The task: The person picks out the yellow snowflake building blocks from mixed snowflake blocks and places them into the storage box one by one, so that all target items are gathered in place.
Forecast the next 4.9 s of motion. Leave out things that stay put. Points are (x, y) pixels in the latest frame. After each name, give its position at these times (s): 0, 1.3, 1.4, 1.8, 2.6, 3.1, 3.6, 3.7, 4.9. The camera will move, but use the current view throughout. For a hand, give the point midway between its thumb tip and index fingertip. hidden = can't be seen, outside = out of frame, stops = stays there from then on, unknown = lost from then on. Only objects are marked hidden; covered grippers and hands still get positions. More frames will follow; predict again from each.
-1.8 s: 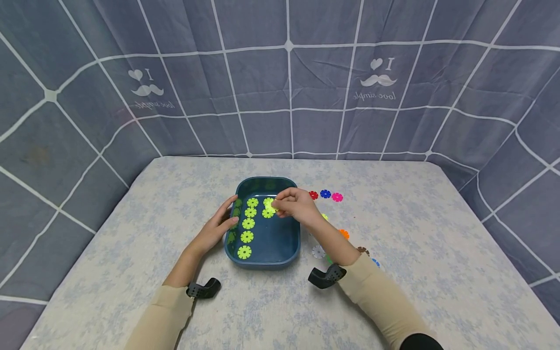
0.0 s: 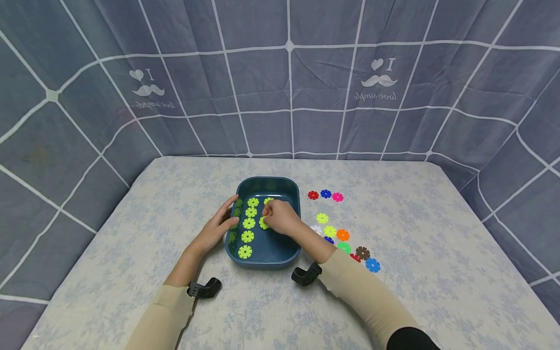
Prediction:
right hand: (261, 219) (269, 226) (269, 226) (266, 224) (259, 212) (274, 209) (287, 208) (290, 208) (321, 213)

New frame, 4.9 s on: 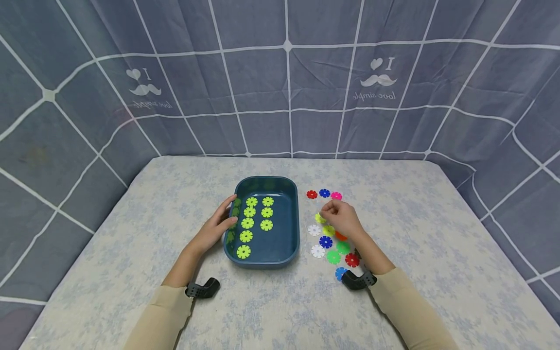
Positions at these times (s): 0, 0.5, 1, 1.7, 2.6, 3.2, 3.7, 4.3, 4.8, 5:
yellow snowflake block: (319, 218) (320, 217) (321, 218) (323, 216) (321, 212) (311, 207) (299, 208) (284, 210) (274, 214) (270, 216)
right hand: (320, 213) (318, 217) (319, 218) (321, 215) (320, 209) (308, 205) (297, 205) (281, 207) (271, 211) (268, 213)

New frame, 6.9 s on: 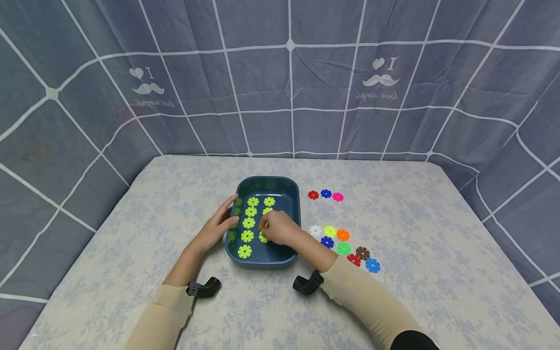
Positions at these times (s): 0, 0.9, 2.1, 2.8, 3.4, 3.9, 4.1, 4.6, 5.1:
right hand: (258, 235) (263, 235) (261, 228) (277, 217) (300, 216) (315, 219) (319, 219) (327, 218) (330, 220)

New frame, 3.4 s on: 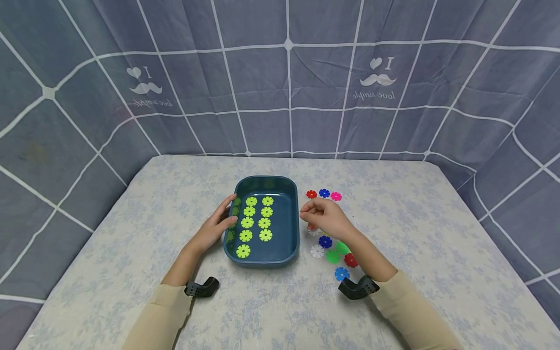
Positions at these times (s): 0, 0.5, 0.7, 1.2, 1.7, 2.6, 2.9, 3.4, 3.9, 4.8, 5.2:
yellow snowflake block: (328, 231) (328, 231) (328, 231) (328, 231) (328, 231) (329, 229) (329, 227) (331, 223) (330, 219) (313, 224) (303, 223)
right hand: (299, 216) (313, 218) (318, 218) (325, 218) (329, 220) (327, 230) (329, 225) (330, 220) (329, 218) (312, 221) (302, 222)

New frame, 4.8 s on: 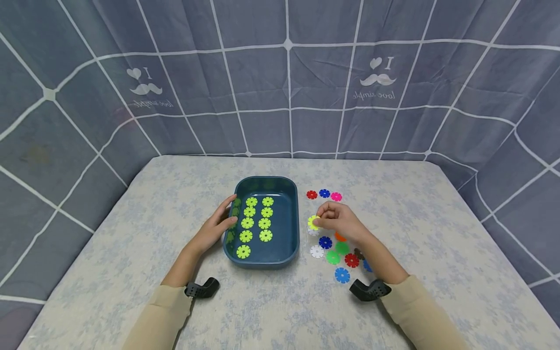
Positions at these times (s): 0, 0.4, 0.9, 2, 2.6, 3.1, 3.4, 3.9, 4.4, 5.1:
yellow snowflake block: (314, 223) (304, 222) (292, 224) (263, 231) (257, 238) (257, 244) (259, 248) (260, 252) stops
right hand: (313, 220) (303, 221) (291, 221) (261, 228) (253, 235) (252, 243) (253, 247) (255, 252) stops

